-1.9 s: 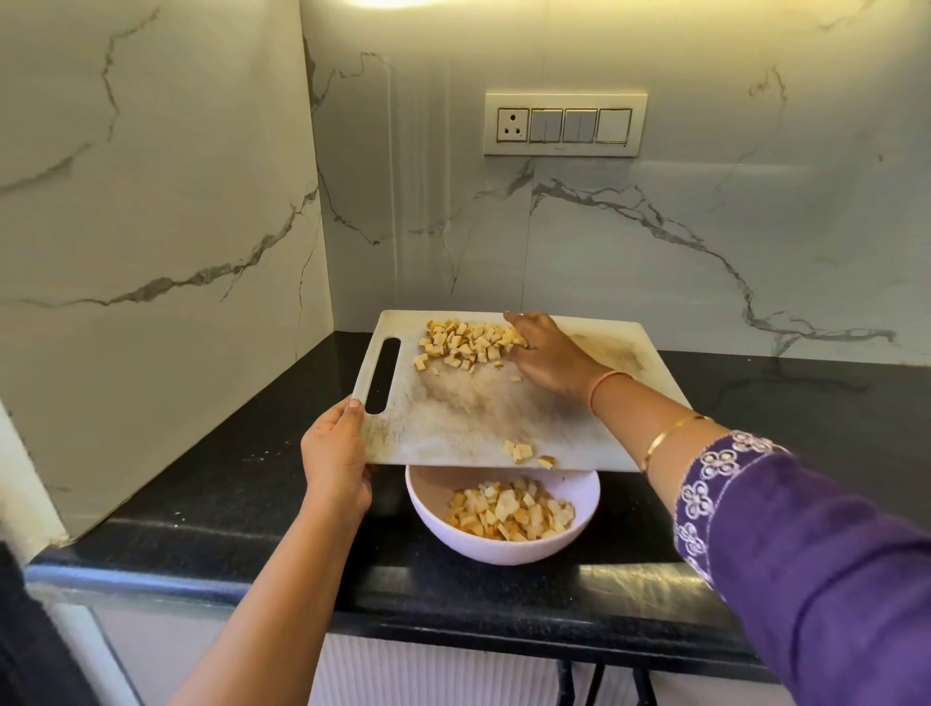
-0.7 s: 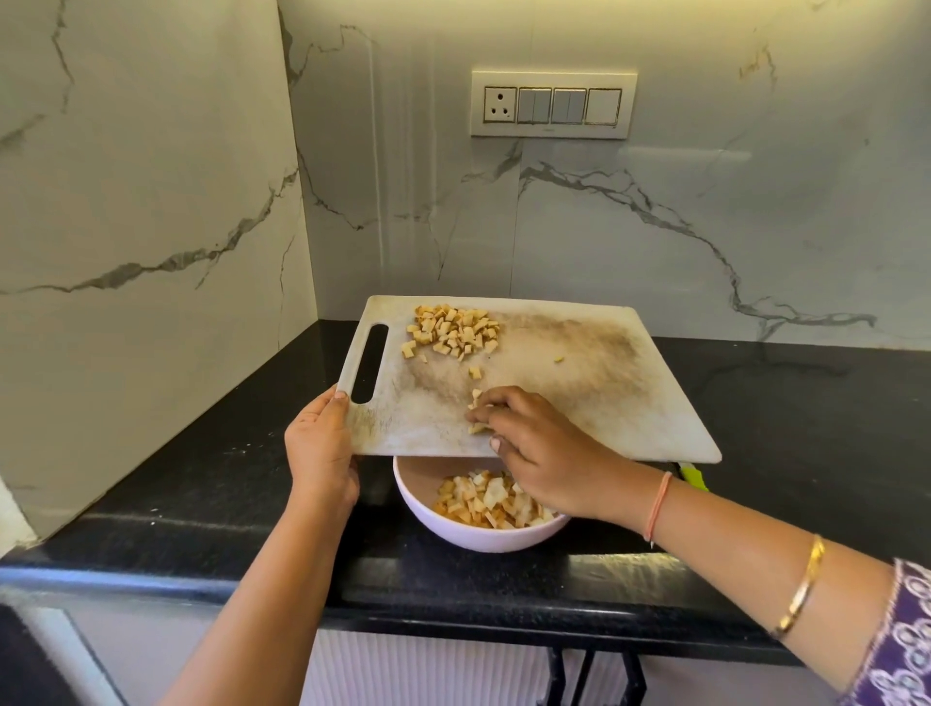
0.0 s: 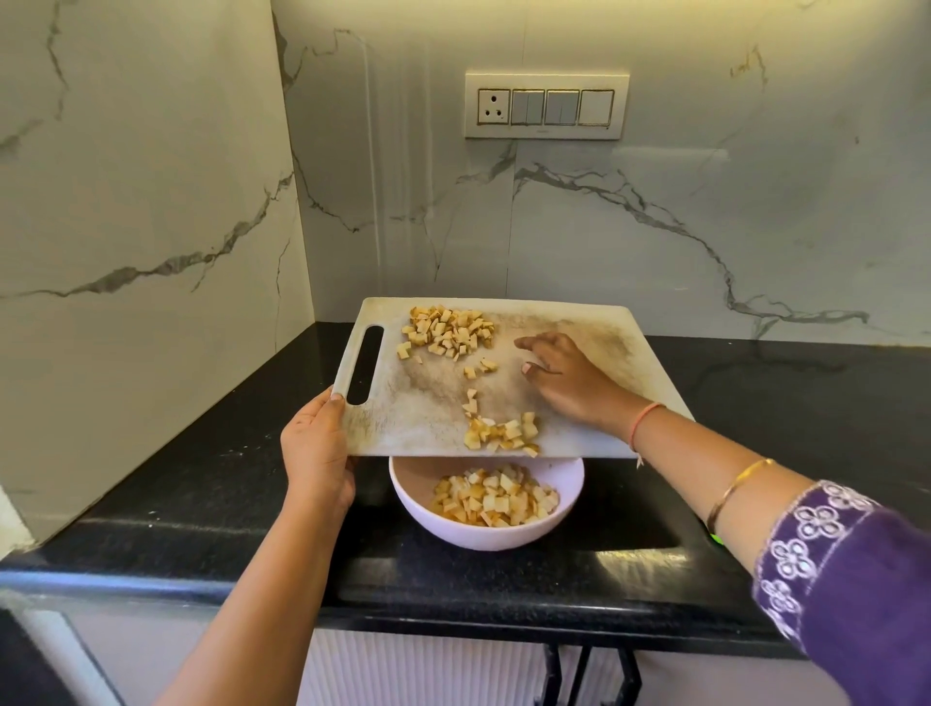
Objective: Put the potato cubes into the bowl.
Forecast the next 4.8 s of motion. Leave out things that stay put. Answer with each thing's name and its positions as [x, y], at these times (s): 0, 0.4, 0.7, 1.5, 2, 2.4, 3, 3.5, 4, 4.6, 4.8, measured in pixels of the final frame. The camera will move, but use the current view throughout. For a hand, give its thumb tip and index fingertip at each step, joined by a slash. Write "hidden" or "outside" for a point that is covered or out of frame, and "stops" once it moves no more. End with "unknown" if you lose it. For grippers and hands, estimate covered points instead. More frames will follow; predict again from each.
pile of potato cubes: [449, 335] [450, 332] [447, 333] [435, 329] [418, 338] [410, 337] [408, 339] [405, 338] [416, 332] [421, 334] [415, 328]
right hand: [523, 362]/[513, 340] [458, 399]/[442, 379] [463, 446]/[436, 434] [445, 321]/[454, 296] [457, 362]/[444, 342] [463, 418]/[449, 392] [448, 415]/[419, 395] [465, 455]/[440, 471] [502, 412]/[469, 391] [442, 325]/[430, 321] [402, 307]/[417, 291]

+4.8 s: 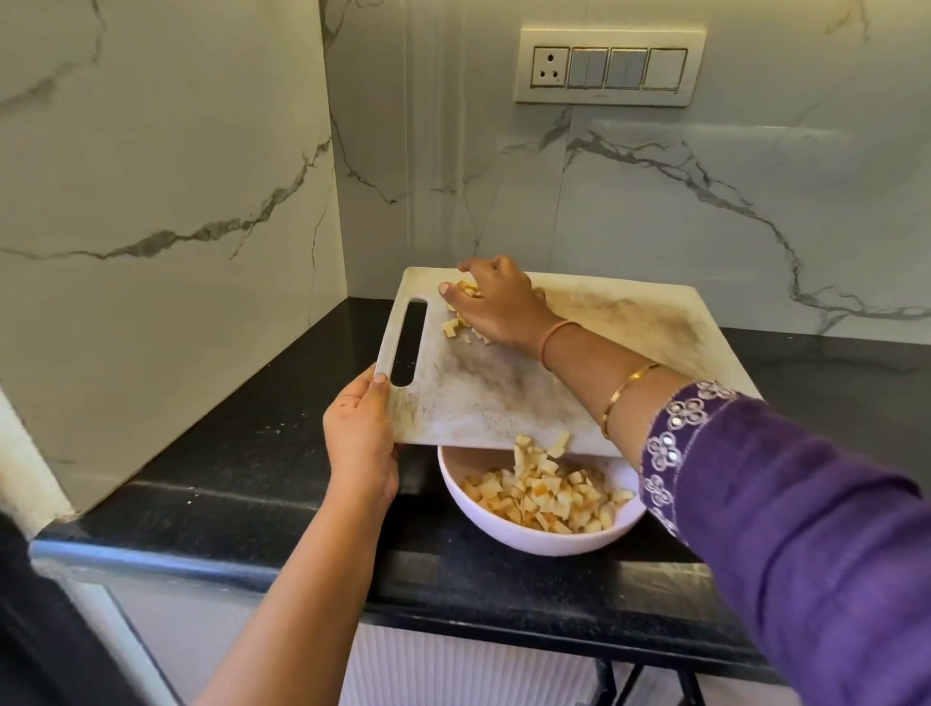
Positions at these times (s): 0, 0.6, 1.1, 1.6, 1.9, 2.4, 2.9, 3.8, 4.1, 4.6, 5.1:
pile of potato cubes: [464, 309] [459, 325] [515, 457] [511, 485] [535, 491] stops
right hand: [443, 286]/[458, 269] [458, 325]/[459, 310] [506, 412]/[497, 398] [501, 442]/[495, 425] [503, 419]/[488, 409] [508, 337]/[483, 326] [538, 429]/[494, 423] [517, 385]/[475, 377] [468, 307]/[452, 286] [463, 360]/[443, 345] [527, 477]/[482, 469]

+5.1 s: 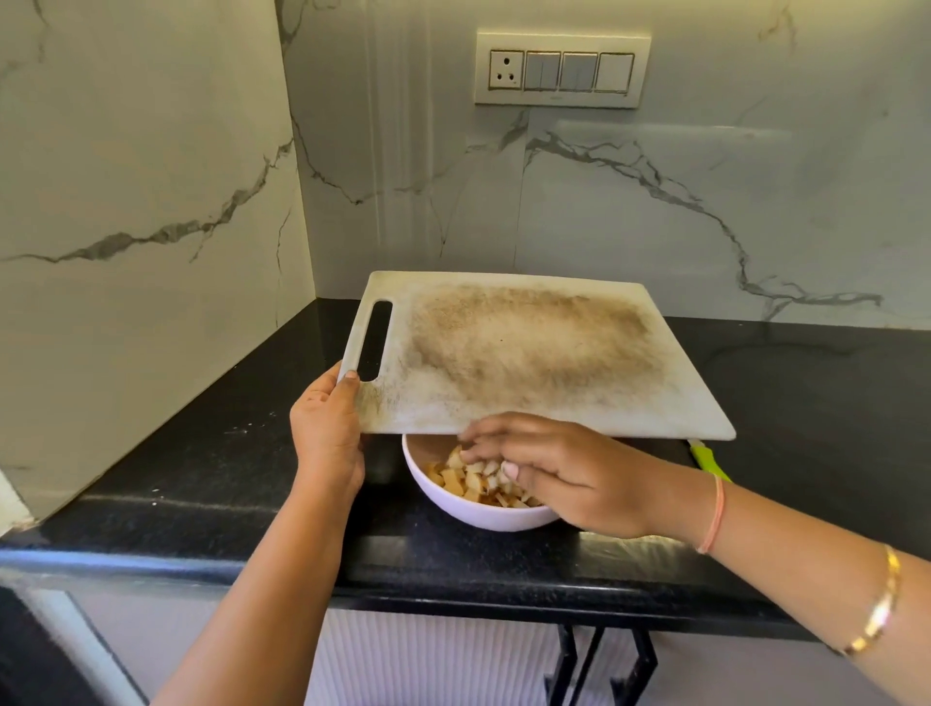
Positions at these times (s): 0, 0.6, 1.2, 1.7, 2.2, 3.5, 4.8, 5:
white cutting board: [522, 352] [535, 356] [520, 322] [516, 340] [515, 358] [526, 358] stops
pink bowl: [496, 480] [496, 480] [496, 480] [496, 480] [496, 480] [496, 480] [505, 452] [508, 455]
pile of potato cubes: [486, 480] [486, 480] [486, 480] [486, 480] [486, 480] [486, 480] [504, 472] [506, 473]
left hand: [349, 372]/[352, 360] [355, 372]/[361, 362] [371, 331]/[370, 333] [398, 340]/[375, 338] [389, 328]/[383, 292] [379, 403]/[381, 395] [400, 365]/[389, 361] [475, 346]/[470, 334]
right hand: [502, 461]/[459, 456] [535, 437]/[490, 419] [661, 351]/[660, 349] [641, 365]/[634, 367] [639, 369]/[633, 386] [535, 348]/[510, 347] [577, 410]/[562, 417] [580, 415]/[573, 427]

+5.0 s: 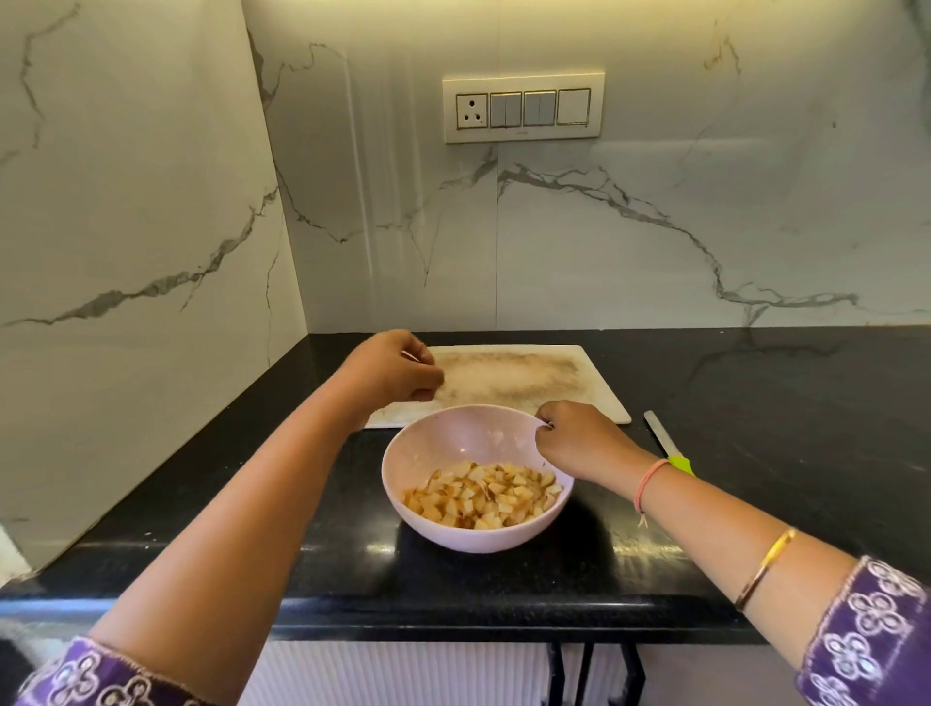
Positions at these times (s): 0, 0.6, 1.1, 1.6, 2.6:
pink bowl: [479, 477] [474, 475] [503, 362] [490, 358] [476, 373]
pile of potato cubes: [482, 495] [477, 493] [496, 370] [483, 363] [470, 380]
left hand: [443, 375]/[437, 363] [402, 441]/[388, 441] [436, 339]/[446, 339] [429, 352]/[431, 337] [407, 405]/[402, 398]
right hand: [550, 432]/[545, 445] [554, 450]/[536, 456] [574, 366]/[562, 362] [547, 360]/[539, 361] [551, 408]/[555, 395]

